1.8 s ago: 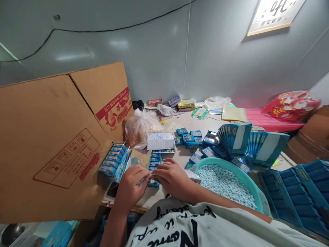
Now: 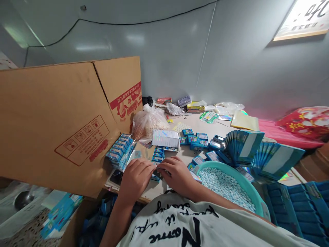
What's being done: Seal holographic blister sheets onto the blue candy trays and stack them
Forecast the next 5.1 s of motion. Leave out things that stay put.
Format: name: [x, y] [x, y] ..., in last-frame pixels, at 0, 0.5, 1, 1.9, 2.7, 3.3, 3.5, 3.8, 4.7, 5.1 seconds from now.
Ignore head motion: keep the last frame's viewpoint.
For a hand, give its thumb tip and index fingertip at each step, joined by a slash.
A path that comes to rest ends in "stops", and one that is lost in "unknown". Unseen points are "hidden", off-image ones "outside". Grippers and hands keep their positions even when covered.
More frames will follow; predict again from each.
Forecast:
silver holographic sticker sheet: [193, 176] [194, 179] [201, 175] [210, 170] [207, 178] [207, 178] [207, 178] [207, 178] [205, 174] [184, 186]
small holographic strip: hidden hidden hidden [146, 160] [160, 150] [159, 152] [160, 152] [159, 154] hidden hidden
left hand: [152, 170]/[157, 167] [149, 173]/[152, 171] [147, 176]/[153, 170] [150, 160]/[150, 161] [158, 146]/[158, 149] [158, 150]/[158, 150] [158, 152]/[158, 150] [154, 150]/[154, 151] [162, 171]/[161, 170] [184, 191]/[184, 178]
right hand: [159, 169]/[156, 170] [157, 173]/[155, 174] [157, 172]/[153, 173] [198, 160]/[197, 161] [161, 150]/[164, 148] [163, 153]/[163, 150] [163, 153]/[164, 149] [163, 153]/[167, 153] [210, 172]/[207, 171] [197, 185]/[187, 185]

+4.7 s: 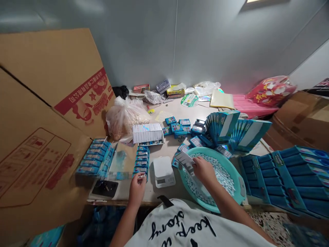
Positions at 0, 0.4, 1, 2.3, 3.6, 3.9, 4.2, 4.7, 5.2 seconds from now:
silver holographic sticker sheet: [189, 166] [168, 194] [183, 225] [183, 232] [183, 243] outside outside outside outside
left hand: [145, 176]/[144, 174] [167, 205]/[165, 189] [173, 245]/[175, 231] outside/[179, 237] outside outside outside outside outside
right hand: [194, 164]/[191, 163] [181, 190]/[171, 191] [193, 226]/[188, 223] [189, 239]/[181, 227] outside/[182, 236] outside/[183, 243] outside outside [180, 246]/[181, 242]

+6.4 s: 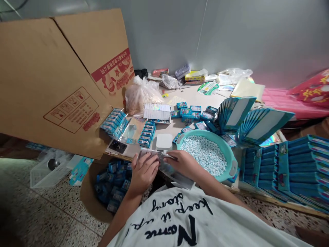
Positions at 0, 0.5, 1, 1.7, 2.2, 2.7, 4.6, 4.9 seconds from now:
silver holographic sticker sheet: [170, 169] [166, 167] [162, 145] [179, 139] [197, 145] stops
clear plastic sleeve: hidden hidden hidden hidden hidden hidden [134, 127] [126, 115]
small holographic strip: hidden hidden hidden [142, 121] [146, 116] [149, 118] hidden hidden
left hand: [157, 165]/[159, 162] [156, 166]/[161, 160] [151, 154]/[157, 149] [143, 121]/[144, 122] [147, 115]/[147, 117] [148, 117]/[147, 120] [134, 128]/[135, 129] [121, 118]/[122, 119]
right hand: [165, 159]/[170, 164] [165, 168]/[166, 170] unknown

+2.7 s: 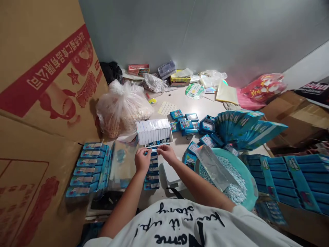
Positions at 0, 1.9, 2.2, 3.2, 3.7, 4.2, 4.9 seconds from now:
clear plastic sleeve: hidden [129, 165] [121, 165] outside outside outside outside
left hand: [152, 149]/[150, 151] [130, 168]/[131, 168] [116, 176]/[115, 173] outside unknown

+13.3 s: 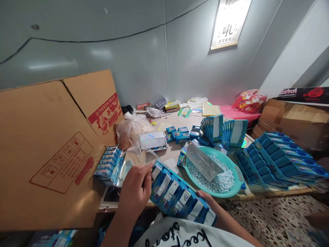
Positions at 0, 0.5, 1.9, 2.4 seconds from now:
blue candy tray: [180, 196] [170, 185] [145, 204] [159, 204]
clear plastic sleeve: [172, 187] [167, 181] [143, 197] [156, 197]
left hand: [149, 173]/[154, 163] [147, 156]/[150, 152] [133, 183]/[137, 184] unknown
right hand: [195, 191]/[192, 200] [194, 191]/[176, 182] [153, 191]/[149, 170] [160, 192]/[156, 190]

